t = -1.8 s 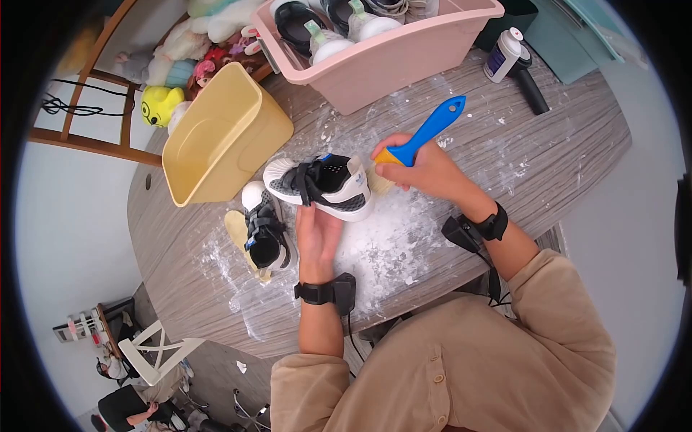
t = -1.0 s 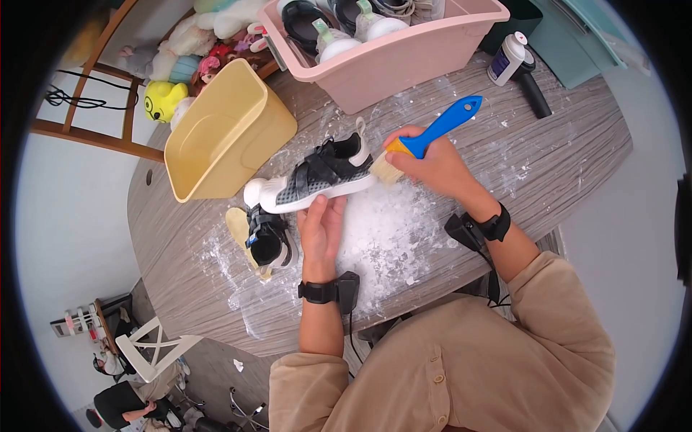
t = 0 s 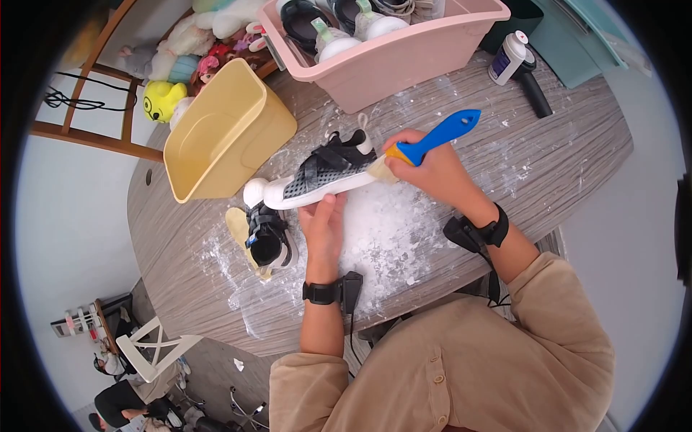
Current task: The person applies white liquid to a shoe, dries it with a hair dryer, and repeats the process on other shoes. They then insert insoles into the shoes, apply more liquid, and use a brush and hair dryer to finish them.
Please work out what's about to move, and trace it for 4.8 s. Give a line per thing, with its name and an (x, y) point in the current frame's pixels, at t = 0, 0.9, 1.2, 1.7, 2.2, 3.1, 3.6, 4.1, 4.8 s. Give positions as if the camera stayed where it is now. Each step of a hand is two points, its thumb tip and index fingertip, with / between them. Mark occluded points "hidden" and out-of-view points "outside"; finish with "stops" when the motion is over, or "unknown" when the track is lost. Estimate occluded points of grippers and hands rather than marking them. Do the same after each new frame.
blue-handled paintbrush: (422, 146) (424, 146) (433, 131) (421, 154) (428, 147) (418, 153) (413, 167) (423, 157) (434, 129)
left hand: (326, 194)/(319, 178) (330, 197)/(321, 177) (329, 199)/(318, 174) (328, 195)/(321, 174) (327, 193)/(324, 176) (324, 192)/(317, 177) (328, 194)/(320, 176) (321, 194)/(313, 177) (312, 197)/(313, 174)
right hand: (391, 167)/(390, 155) (388, 163)/(384, 151) (397, 147)/(396, 138) (385, 180)/(377, 169) (395, 165)/(385, 150) (387, 175)/(392, 145) (380, 194)/(391, 158) (384, 174)/(403, 153) (397, 134)/(416, 136)

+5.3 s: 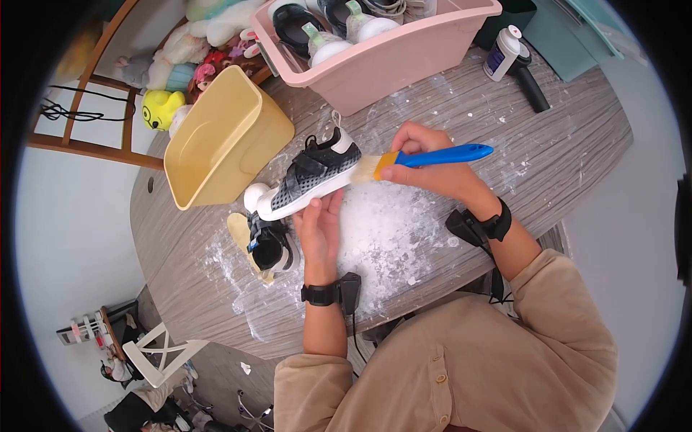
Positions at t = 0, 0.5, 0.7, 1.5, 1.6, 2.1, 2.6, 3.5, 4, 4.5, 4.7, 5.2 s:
black and white strap sneaker: (314, 178) (315, 178) (317, 178) (315, 177) (316, 177) (320, 179) (325, 182) (333, 188) stops
blue-handled paintbrush: (419, 160) (417, 170) (415, 174) (428, 146) (429, 146) (434, 138) (431, 145) (423, 155) (408, 185) (420, 144) (408, 175) (417, 151)
left hand: (314, 198)/(308, 175) (318, 200)/(311, 177) (320, 199)/(312, 176) (317, 201)/(308, 178) (318, 202)/(311, 179) (325, 209)/(317, 179) (290, 202)/(311, 175) (318, 207)/(322, 176) (304, 200)/(320, 183) (311, 199)/(321, 178) (307, 200)/(318, 179) (305, 202)/(321, 182)
right hand: (384, 173)/(400, 158) (383, 188)/(396, 166) (382, 197)/(394, 170) (389, 151)/(407, 143) (389, 151)/(408, 142) (395, 142)/(410, 132) (393, 153)/(401, 130) (388, 170)/(388, 146) (380, 203)/(374, 183) (388, 150)/(387, 137) (383, 185)/(376, 171) (388, 160)/(385, 145)

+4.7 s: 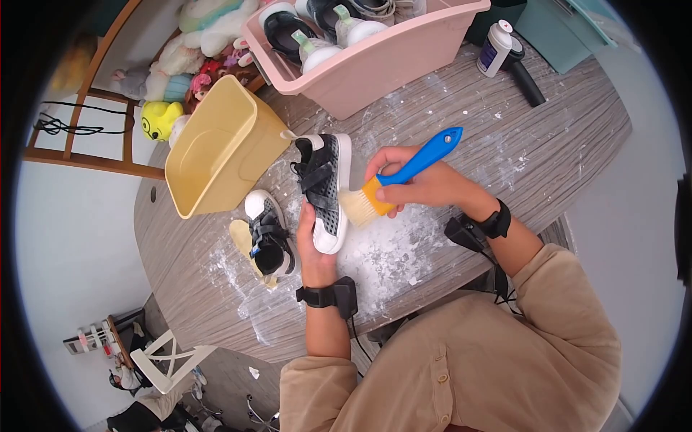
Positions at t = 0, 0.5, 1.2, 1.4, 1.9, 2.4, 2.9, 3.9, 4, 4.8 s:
black and white strap sneaker: (325, 191) (328, 192) (324, 192) (329, 192) (325, 192) (322, 192) (326, 192) (336, 196) (342, 199) (344, 201)
blue-handled paintbrush: (402, 176) (411, 152) (403, 174) (414, 152) (404, 175) (400, 173) (411, 148) (431, 125) stops
left hand: (306, 205)/(316, 184) (304, 207)/(319, 186) (299, 210)/(316, 188) (303, 210)/(319, 187) (300, 210)/(317, 187) (300, 208)/(316, 186) (298, 211)/(317, 186) (307, 214)/(323, 187) (309, 216)/(328, 186) (312, 218)/(330, 186)
right hand: (378, 188)/(371, 174) (382, 162)/(379, 147) (381, 189)/(372, 175) (386, 163)/(381, 150) (381, 187)/(371, 173) (379, 184)/(372, 170) (383, 157)/(380, 146) (402, 129)/(395, 121) (404, 124)/(399, 116) (405, 124)/(398, 116)

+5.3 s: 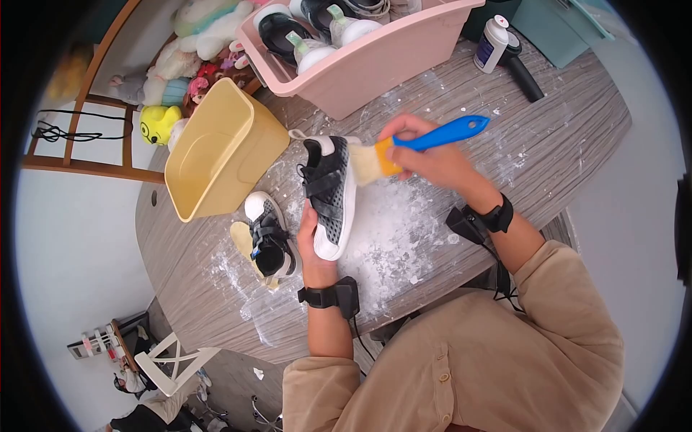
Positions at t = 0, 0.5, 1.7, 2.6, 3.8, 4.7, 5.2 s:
black and white strap sneaker: (331, 194) (327, 191) (316, 187) (317, 186) (312, 187) (295, 193) (306, 190)
blue-handled paintbrush: (417, 145) (416, 141) (400, 175) (400, 184) (402, 166) (401, 187) (413, 147)
left hand: (303, 209)/(319, 186) (310, 208)/(315, 185) (302, 201)/(311, 186) (309, 199)/(313, 185) (298, 199)/(319, 185) (289, 203)/(307, 190) (300, 204)/(308, 188)
right hand: (387, 154)/(382, 143) (382, 148)/(378, 139) (371, 195)/(363, 181) (375, 207)/(365, 192) (371, 181)/(364, 166) (375, 207)/(361, 183) (389, 164)/(374, 149)

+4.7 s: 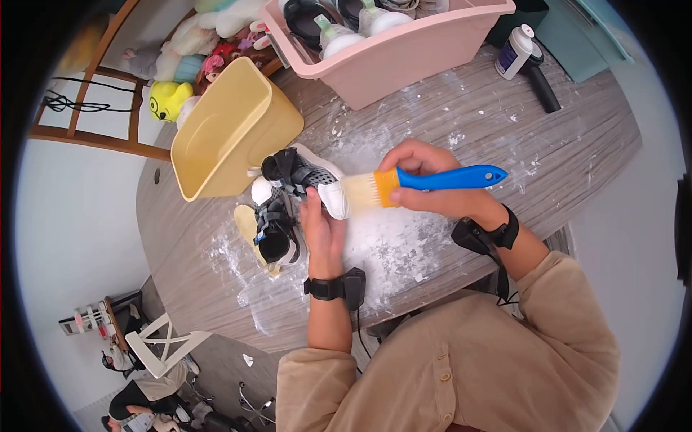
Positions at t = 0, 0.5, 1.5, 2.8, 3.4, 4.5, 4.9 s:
black and white strap sneaker: (306, 179) (318, 177) (378, 186) (404, 179) (424, 173) stops
blue-handled paintbrush: (422, 183) (436, 144) (461, 83) (443, 90) stops
left hand: (300, 190)/(319, 177) (311, 191)/(320, 176) (354, 209)/(353, 170) (327, 188)/(359, 173) (327, 189)/(347, 172) (334, 189)/(346, 174) (338, 189)/(348, 174)
right hand: (393, 201)/(381, 175) (412, 158)/(397, 142) (477, 84)/(470, 81) (462, 194)/(456, 175) (438, 230)/(449, 212) (515, 69)/(521, 72) (517, 61)/(534, 54)

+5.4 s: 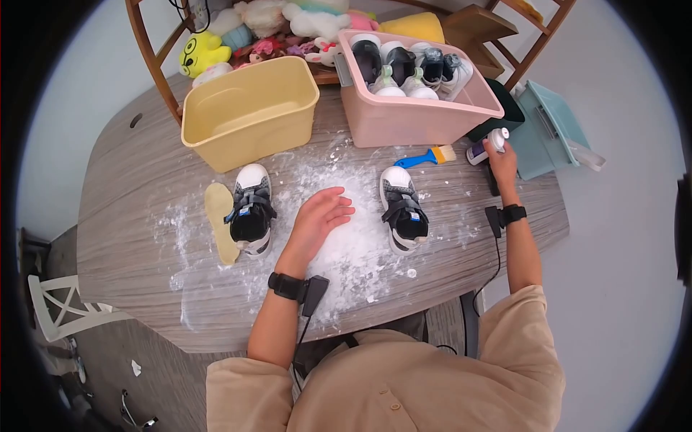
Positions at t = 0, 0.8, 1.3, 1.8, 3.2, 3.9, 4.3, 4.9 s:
black and white strap sneaker: (403, 208) (403, 208) (383, 206) (355, 200) (345, 217) (347, 217) (348, 216) (328, 208)
white bottle with purple label: (486, 147) (454, 211) (437, 210) (416, 209) (437, 171) (444, 161) (419, 177) (435, 169)
left hand: (333, 198)/(342, 191) (358, 215)/(365, 202) (360, 211)/(366, 200) (338, 199)/(337, 188) (342, 205)/(342, 192) (343, 207)/(342, 193) (347, 204)/(344, 194) (319, 190)/(338, 189)
right hand: (487, 140)/(494, 142) (457, 187)/(434, 188) (445, 184)/(418, 184) (429, 182)/(397, 174) (435, 184)/(414, 159) (462, 165)/(438, 159) (427, 188)/(406, 179) (453, 164)/(431, 163)

